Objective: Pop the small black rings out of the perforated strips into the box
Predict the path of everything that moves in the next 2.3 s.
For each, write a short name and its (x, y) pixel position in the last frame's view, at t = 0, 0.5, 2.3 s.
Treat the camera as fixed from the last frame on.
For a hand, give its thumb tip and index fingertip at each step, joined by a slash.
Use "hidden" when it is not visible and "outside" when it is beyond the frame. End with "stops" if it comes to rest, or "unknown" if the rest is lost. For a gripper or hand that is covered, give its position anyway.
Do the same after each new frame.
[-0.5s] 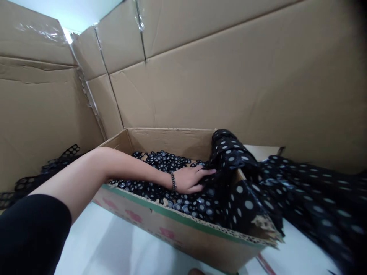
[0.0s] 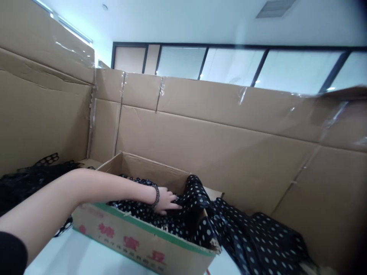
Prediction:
left hand: (166, 216)/(183, 208) (148, 210)/(148, 206) outside

